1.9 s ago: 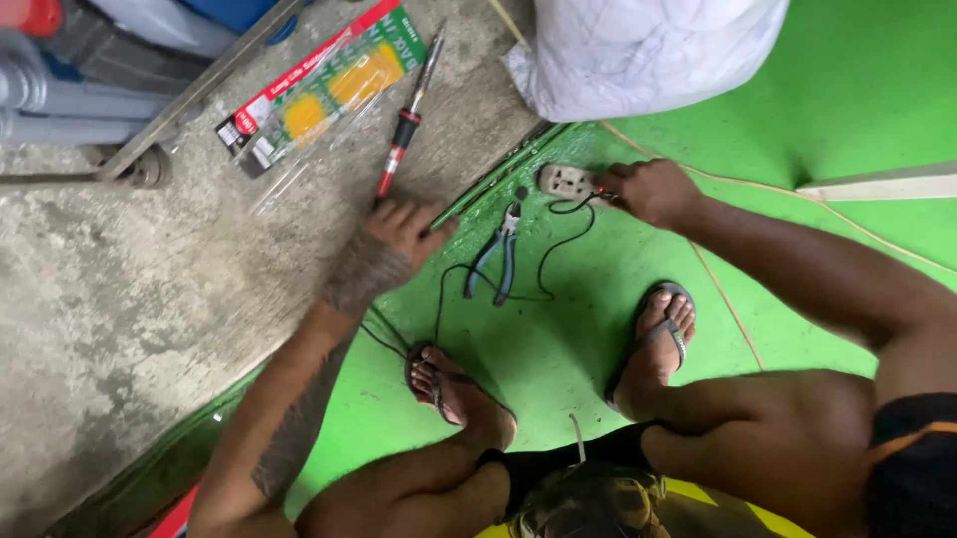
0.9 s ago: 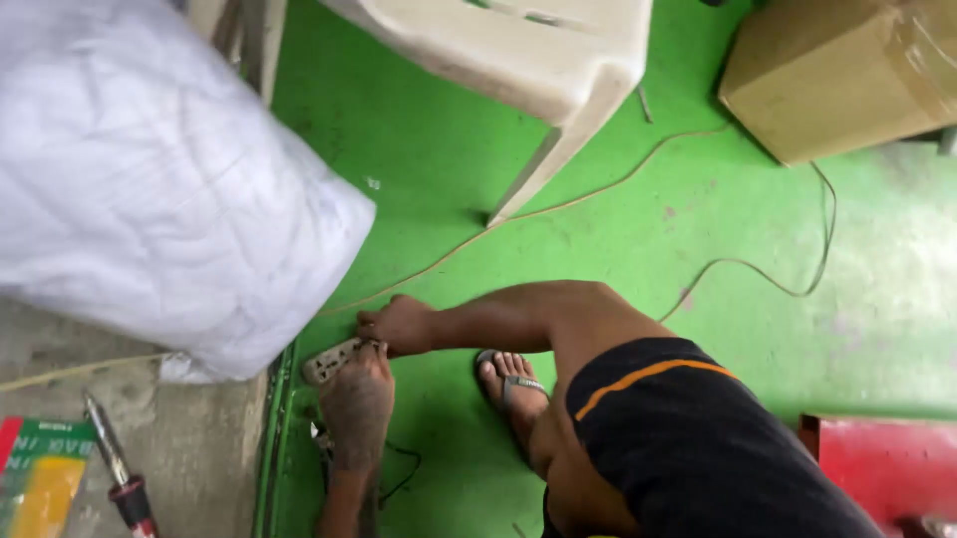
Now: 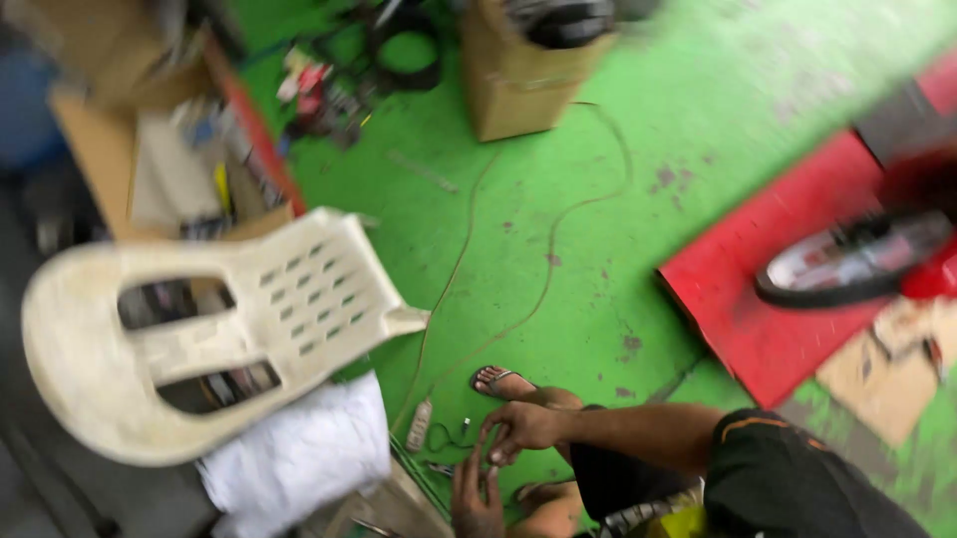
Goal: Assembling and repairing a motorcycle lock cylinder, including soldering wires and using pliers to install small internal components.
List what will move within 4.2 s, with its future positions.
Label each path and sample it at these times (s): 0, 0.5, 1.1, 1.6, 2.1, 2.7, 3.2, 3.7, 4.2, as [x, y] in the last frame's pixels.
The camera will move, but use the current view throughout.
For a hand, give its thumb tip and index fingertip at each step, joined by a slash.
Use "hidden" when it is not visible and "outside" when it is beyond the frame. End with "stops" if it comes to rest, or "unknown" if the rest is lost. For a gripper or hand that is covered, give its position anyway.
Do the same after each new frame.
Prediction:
left hand: [491, 467]/[481, 444] [680, 518]/[684, 504] outside outside outside outside outside [936, 230]/[932, 235] outside
right hand: [494, 456]/[483, 443] [708, 519]/[689, 491] outside outside outside outside outside outside outside

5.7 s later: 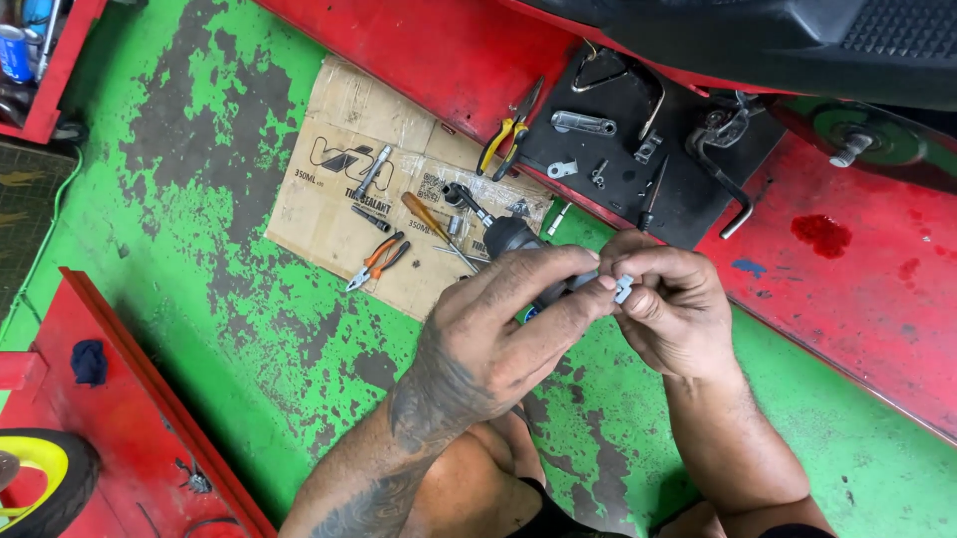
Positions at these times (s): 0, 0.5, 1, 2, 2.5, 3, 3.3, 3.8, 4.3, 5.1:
small notched metal lock slider: [624, 288] [619, 280] [620, 292] [597, 283] [594, 296] [609, 297] [615, 300] [617, 310] [620, 306] [609, 303]
light grey plastic plunger with spring: [585, 279] [597, 283] [600, 294] [573, 278] [572, 287] [585, 291] [594, 300] [593, 313] [597, 310] [588, 296]
left hand: [592, 298]/[610, 290] [591, 305]/[612, 292] [579, 316]/[597, 297] [566, 284]/[580, 265] [571, 302]/[578, 270] [576, 300]/[590, 271] [587, 317]/[598, 288] [597, 344]/[583, 309] [597, 330]/[588, 302] [595, 317]/[587, 286]
right hand: [628, 300]/[624, 272] [617, 304]/[622, 272] [620, 319]/[617, 282] [585, 311]/[603, 267] [585, 306]/[599, 279] [600, 310]/[612, 281] [607, 311]/[624, 288] [609, 321]/[621, 295] [614, 316]/[626, 291] [600, 314]/[617, 288]

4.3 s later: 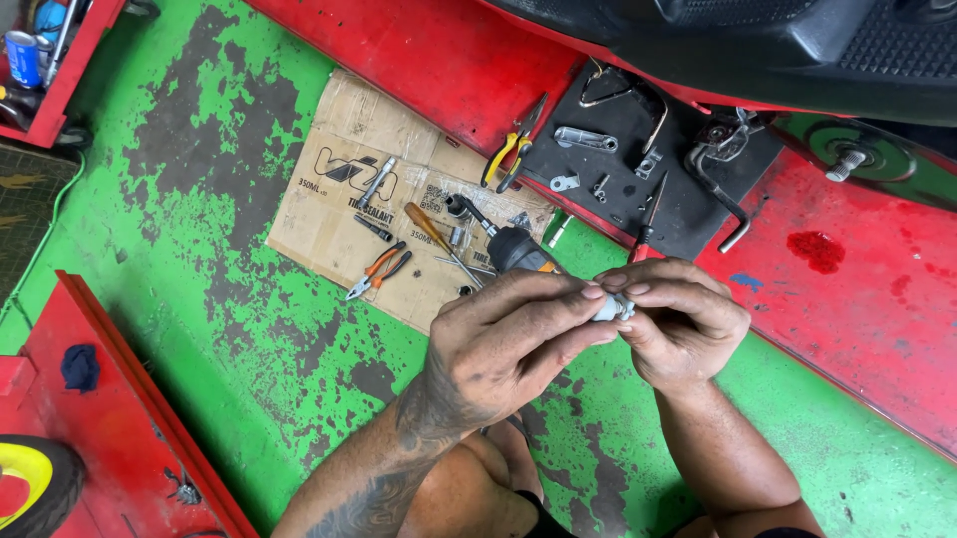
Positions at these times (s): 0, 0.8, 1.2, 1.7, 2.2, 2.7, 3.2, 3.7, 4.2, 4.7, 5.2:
small notched metal lock slider: [627, 309] [616, 306] [615, 302] [606, 272] [606, 256] [565, 248] [560, 232] [587, 275] [613, 313] stops
light grey plastic plunger with spring: [607, 308] [598, 296] [595, 292] [541, 251] [538, 246] hidden hidden hidden hidden hidden hidden
cast metal lock housing: [648, 164] [648, 164] [648, 164] [648, 164] [648, 164] [648, 164] [642, 169] [620, 253] [609, 310] [598, 311] [602, 305]
left hand: [607, 328]/[600, 300] [604, 316]/[597, 286] [602, 312]/[594, 277] [556, 265]/[557, 236] [537, 250]/[560, 241] [558, 253]/[556, 245] [551, 233]/[554, 223] [576, 286]/[579, 271] [604, 326]/[618, 320] [601, 323]/[607, 320] [594, 325]/[605, 318]
right hand: [620, 318]/[631, 295] [607, 316]/[623, 292] [605, 314]/[621, 290] [602, 281]/[616, 263] [599, 267]/[608, 249] [555, 251]/[564, 238] [646, 178]/[646, 162] [650, 264]/[608, 240] [646, 309]/[617, 289] [635, 321]/[619, 295] [637, 317]/[624, 287]

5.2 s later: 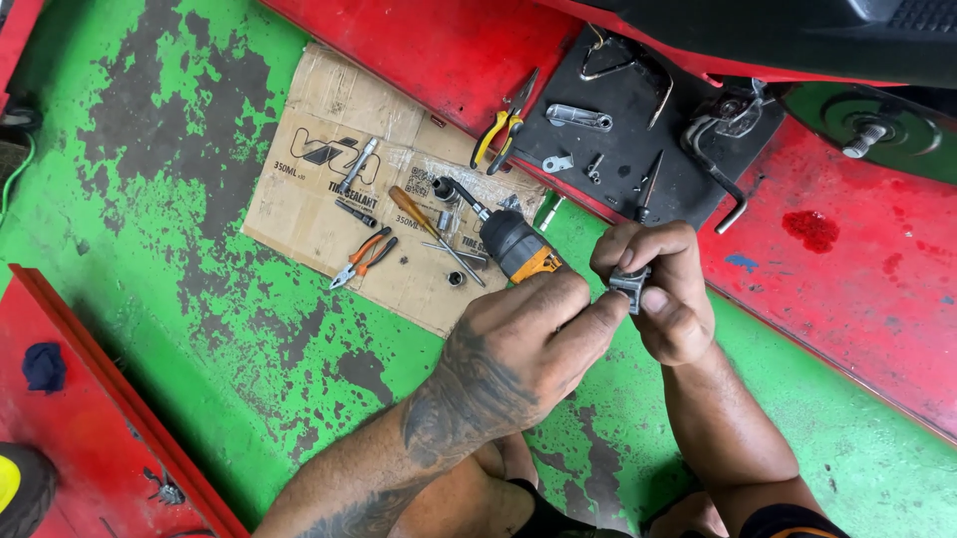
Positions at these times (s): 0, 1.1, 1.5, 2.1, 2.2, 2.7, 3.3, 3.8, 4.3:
light grey plastic plunger with spring: hidden hidden hidden [565, 296] [567, 298] [578, 272] [574, 239] [609, 265] [627, 293]
cast metal lock housing: [628, 288] [636, 293] [641, 288] [632, 282] [628, 285] [635, 275] [613, 237] [640, 271] [642, 283]
left hand: [606, 309]/[617, 302] [597, 300]/[608, 288] [532, 312]/[579, 274] [586, 310]/[581, 289] [592, 313]/[585, 290] [581, 282]/[597, 265] [577, 250]/[590, 221] [580, 286]/[608, 276] [596, 311]/[628, 308]
right hand: [648, 299]/[632, 268] [597, 342]/[620, 259] [652, 295]/[641, 271] [646, 323]/[621, 260] [645, 321]/[613, 263] [637, 309]/[618, 252] [627, 256]/[589, 222] [622, 292]/[647, 245] [628, 308]/[655, 292]

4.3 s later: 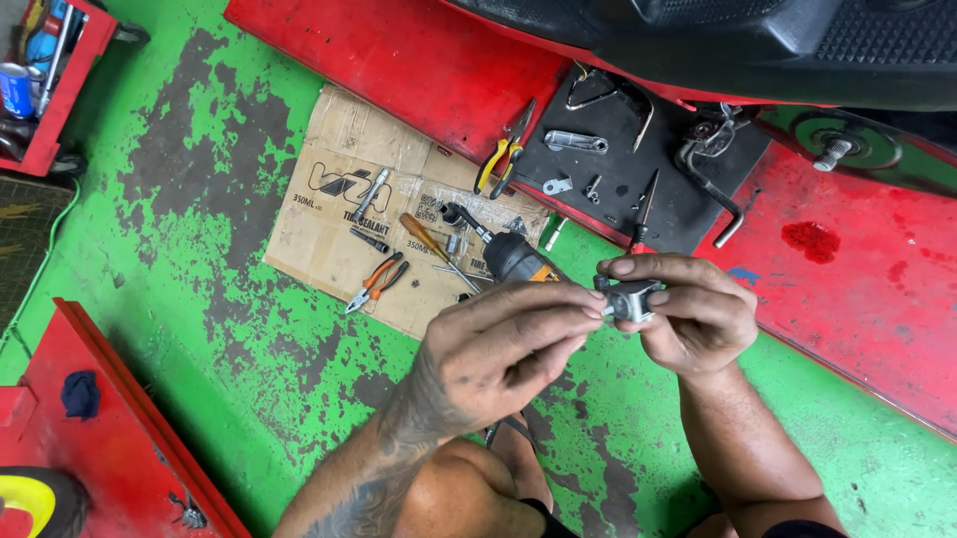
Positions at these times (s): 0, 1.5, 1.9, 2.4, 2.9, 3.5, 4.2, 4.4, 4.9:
light grey plastic plunger with spring: [606, 309] [601, 319] [596, 329] [599, 326] [600, 328] stops
cast metal lock housing: [630, 300] [619, 315] [617, 319] [621, 315] [621, 319] stops
left hand: [579, 327]/[605, 323] [556, 350]/[603, 329] [596, 348]/[597, 314] [600, 358]/[599, 311] [578, 337]/[599, 310] [585, 339]/[599, 310] stops
right hand: [620, 325]/[647, 309] [630, 330]/[643, 332] [632, 339]/[640, 334] [645, 341]/[640, 330] [638, 343]/[638, 332] [643, 349]/[634, 334] [642, 348]/[648, 345] stops

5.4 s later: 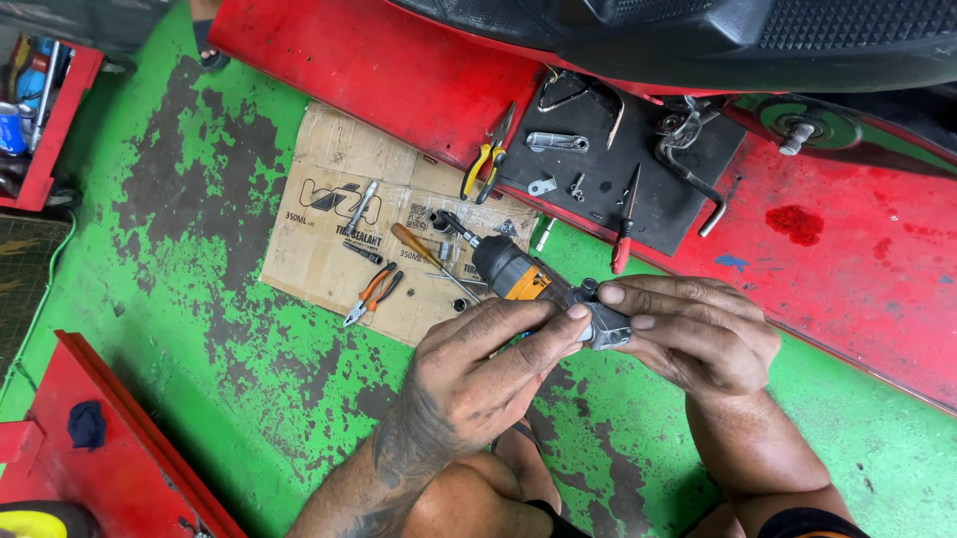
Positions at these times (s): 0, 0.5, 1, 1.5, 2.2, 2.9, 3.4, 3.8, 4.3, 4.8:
light grey plastic plunger with spring: [585, 332] [583, 331] [570, 325] [571, 329] [579, 336] [580, 335] [581, 335] [577, 333] [555, 320] [554, 324]
cast metal lock housing: [607, 324] [602, 323] [596, 322] [596, 327] [600, 327] [614, 337] [605, 329] [605, 329] [581, 324] [581, 327]
left hand: [569, 340]/[582, 317] [563, 335]/[580, 316] [555, 334]/[568, 305] [571, 339]/[573, 305] [575, 340]/[579, 317] [584, 382]/[598, 358] [560, 346]/[575, 322] [570, 341]/[573, 315] [546, 331]/[553, 302] [549, 335]/[554, 307]
right hand: [613, 347]/[640, 326] [601, 347]/[630, 323] [597, 345]/[620, 319] [599, 355]/[611, 312] [612, 350]/[619, 339] [635, 370]/[640, 351] [615, 356]/[656, 349] [638, 357]/[653, 349] [588, 348]/[593, 314] [587, 353]/[589, 317]

